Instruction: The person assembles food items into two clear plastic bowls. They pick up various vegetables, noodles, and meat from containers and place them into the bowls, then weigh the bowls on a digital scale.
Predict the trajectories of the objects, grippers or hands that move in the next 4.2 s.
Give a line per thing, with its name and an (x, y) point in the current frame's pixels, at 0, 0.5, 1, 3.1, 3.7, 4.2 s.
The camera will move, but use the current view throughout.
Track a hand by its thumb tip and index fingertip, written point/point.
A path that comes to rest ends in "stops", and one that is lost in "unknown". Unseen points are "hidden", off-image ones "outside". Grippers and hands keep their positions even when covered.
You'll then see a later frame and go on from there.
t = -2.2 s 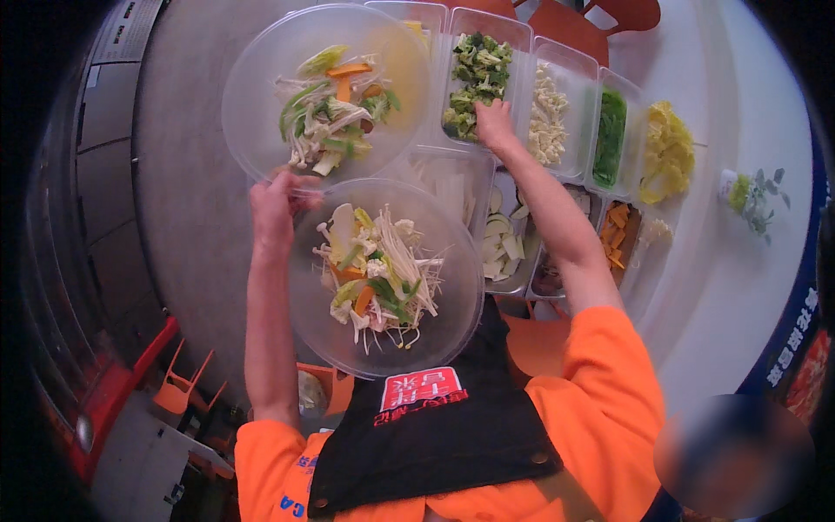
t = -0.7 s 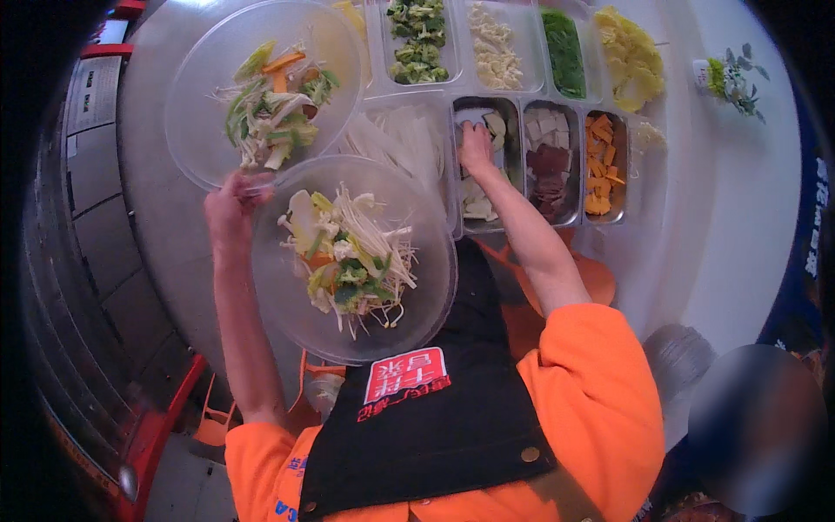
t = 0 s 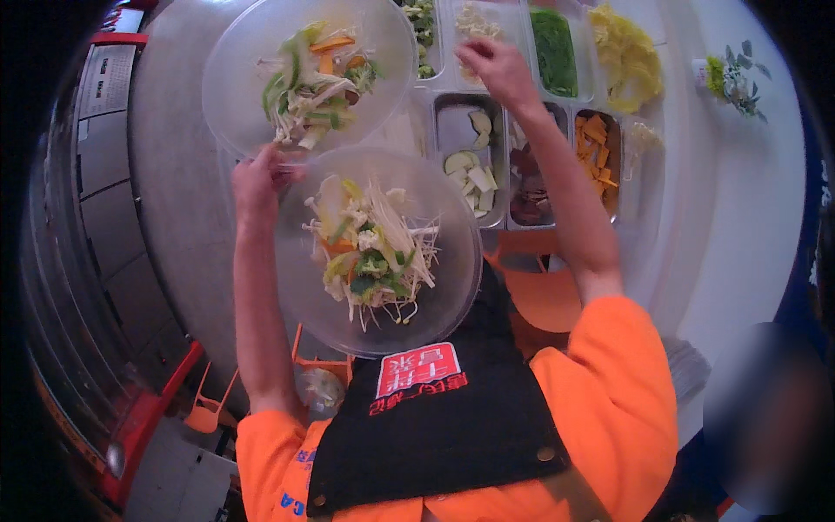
clear plastic bowl: (311, 73) (287, 91) (278, 107) (290, 87) (271, 102) (270, 109)
zucchini slices: (290, 69) (264, 93) (256, 109) (263, 89) (256, 108) (258, 111)
zucchini slices: (480, 121) (486, 119) (488, 108) (357, 271) stops
wide white noodles: (419, 136) (419, 136) (419, 136) (419, 16) (235, 136) (237, 128)
wide white noodles: hidden hidden hidden (431, 134) (450, 132) (465, 122)
left hand: (275, 149)/(288, 150) (257, 165)/(269, 166) (253, 181)/(260, 183) (264, 167)/(278, 169) (258, 184)/(266, 183) (257, 187)/(265, 185)
right hand: (460, 55)/(460, 48) (475, 124)/(477, 120) (482, 116)/(484, 99) (411, 2)/(400, 15) (450, 151)/(460, 141) (470, 137)/(469, 134)

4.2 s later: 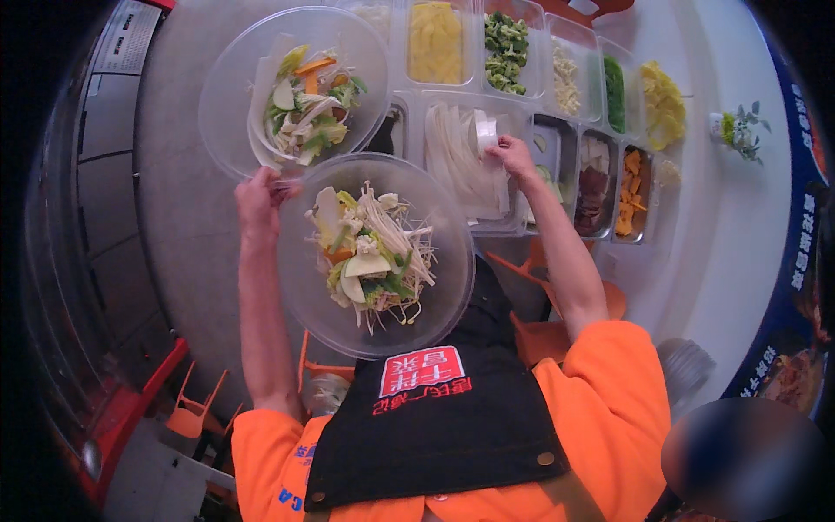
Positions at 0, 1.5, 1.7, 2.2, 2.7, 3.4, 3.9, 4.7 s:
clear plastic bowl: (295, 95) (245, 145) (245, 148) (253, 134) (253, 125) (251, 142) (252, 138) (239, 165)
clear plastic bowl: (373, 256) (360, 273) stops
zucchini slices: (283, 95) (234, 148) (235, 151) (242, 137) (243, 130) hidden hidden hidden
zucchini slices: (363, 270) (350, 303) (352, 305) (345, 301) (346, 296) (347, 302) stops
wide white noodles: (260, 111) (218, 158) (218, 160) (223, 147) (223, 145) (223, 156) (223, 155) (215, 187)
wide white noodles: (483, 134) (342, 274) (345, 277) (342, 270) (347, 259) (351, 272) (355, 266) (361, 284)
yellow strips: (436, 46) (420, 56) (408, 69) (406, 69) (383, 22) (254, 140) (256, 136) (241, 165)
yellow strips: hidden hidden hidden hidden (392, 74) (421, 88) (417, 75) (344, 248)
left hand: (273, 171)/(280, 170) (244, 226)/(249, 222) (247, 227)/(253, 221) (246, 214)/(253, 209) (251, 199)/(259, 198) (252, 219)/(257, 213) (252, 211)/(261, 210) (247, 234)/(253, 235)
right hand: (487, 148)/(486, 146) (413, 67)/(419, 66) (401, 80)/(406, 80) (394, 87)/(398, 81) (370, 20)/(369, 23) (425, 91)/(428, 92) (421, 61)/(423, 60) (384, 83)/(393, 81)

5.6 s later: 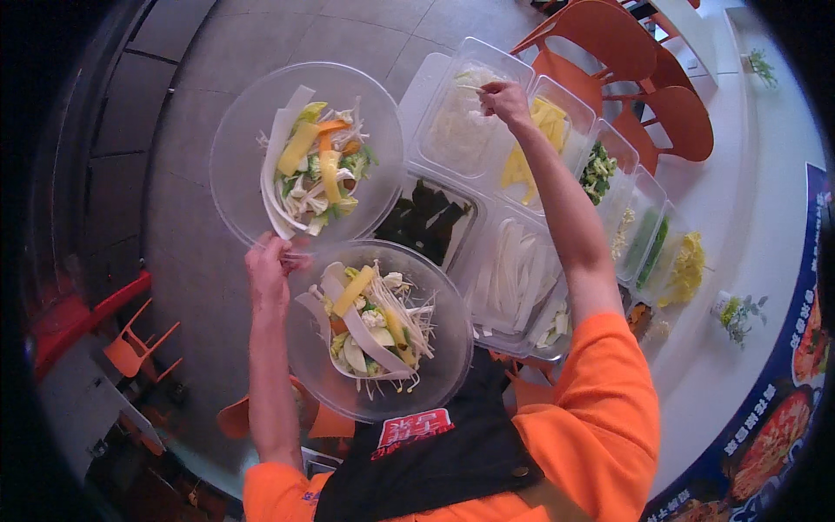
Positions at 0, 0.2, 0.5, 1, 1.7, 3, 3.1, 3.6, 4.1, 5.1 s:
clear plastic bowl: (308, 157) (321, 151) (333, 145) (331, 147) (317, 154) (325, 159) (323, 159) (311, 154) (292, 161) (285, 170)
wide white noodles: (274, 157) (283, 154) (293, 152) (293, 155) (279, 156) (287, 179) (283, 179) (274, 172) (256, 167) (252, 167)
yellow strips: (312, 157) (325, 151) (337, 143) (337, 147) (320, 154) (328, 156) (326, 157) (317, 156) (295, 163) (288, 167)
yellow strips: (365, 299) (370, 294) (375, 289) (376, 288) (366, 294) (373, 281) (373, 281) (368, 281) (352, 290) (344, 295)
translucent white noodle bundles: (475, 97) (476, 94) (411, 52) (298, 187) (311, 184) (294, 234) (291, 233) (286, 226) (291, 203) (290, 204)
translucent white noodle bundles: (455, 133) (455, 133) (454, 133) (453, 132) (451, 131) (419, 284) (419, 280) (398, 263) (380, 263) (373, 269)
dark green kelp strips: (431, 209) (431, 209) (431, 209) (431, 209) (431, 209) (431, 209) (431, 209) (431, 209) (431, 209) (440, 192)
left hand: (284, 243)/(291, 233) (292, 231)/(300, 226) (299, 217)/(310, 215) (302, 222)/(314, 214) (289, 233)/(298, 228) (302, 213)/(308, 221) (301, 215)/(307, 222) (292, 223)/(299, 227) (267, 242)/(272, 241) (263, 250)/(267, 247)
right hand: (477, 93)/(478, 92) (491, 77)/(489, 76) (462, 39)/(452, 29) (416, 114)/(399, 98) (450, 138)/(444, 129) (422, 286)/(395, 268) (441, 261)/(414, 236) (549, 127)/(514, 73) (484, 136)/(489, 115) (436, 203)/(437, 200)

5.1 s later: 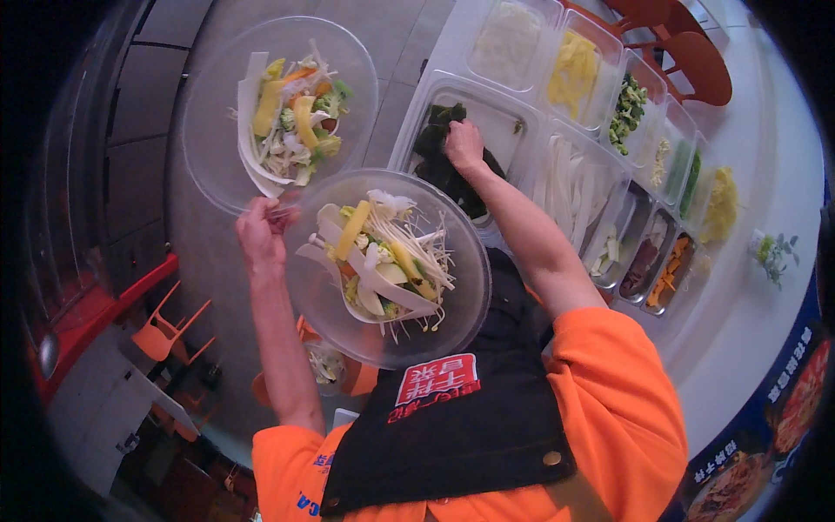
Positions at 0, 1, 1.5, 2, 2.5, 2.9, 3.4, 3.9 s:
clear plastic bowl: (282, 116) (298, 102) (284, 117) (296, 104) (298, 103) (302, 100) stops
wide white noodles: (247, 120) (261, 118) (249, 121) (259, 109) (261, 107) (264, 103) (268, 99) (268, 116)
wide white noodles: (370, 278) (379, 267) (371, 276) (375, 270) (376, 270) (376, 269) (378, 266) (385, 264)
yellow strips: (284, 112) (285, 87) (269, 97) (282, 83) (283, 81) (287, 77) (292, 72) (287, 88)
yellow strips: (363, 236) (375, 229) (365, 236) (371, 230) (371, 230) (373, 228) (376, 226) (379, 224)
translucent white noodle bundles: (288, 142) (305, 131) (291, 141) hidden hidden hidden hidden hidden
translucent white noodle bundles: (390, 204) (403, 200) (392, 202) (400, 198) (401, 198) (404, 198) stops
dark green kelp strips: (453, 120) (306, 115) (290, 127) (302, 115) (305, 113) (307, 110) (315, 103) (311, 110)
dark green kelp strips: (467, 187) (467, 187) (473, 166) (489, 147) (485, 143) (492, 144) (498, 149) (400, 255)
left hand: (270, 200)/(274, 196) (285, 181)/(292, 179) (271, 198)/(276, 197) (277, 189)/(281, 189) (281, 183)/(286, 179) (283, 180)/(290, 177) (287, 170)/(293, 172) (291, 169)/(299, 174)
right hand: (451, 134)/(452, 130) (444, 108)/(452, 103) (462, 167)/(460, 160) (480, 147)/(488, 130) (481, 145)/(481, 135) (494, 144)/(491, 128) (506, 129)/(508, 118) (468, 203)/(463, 159)

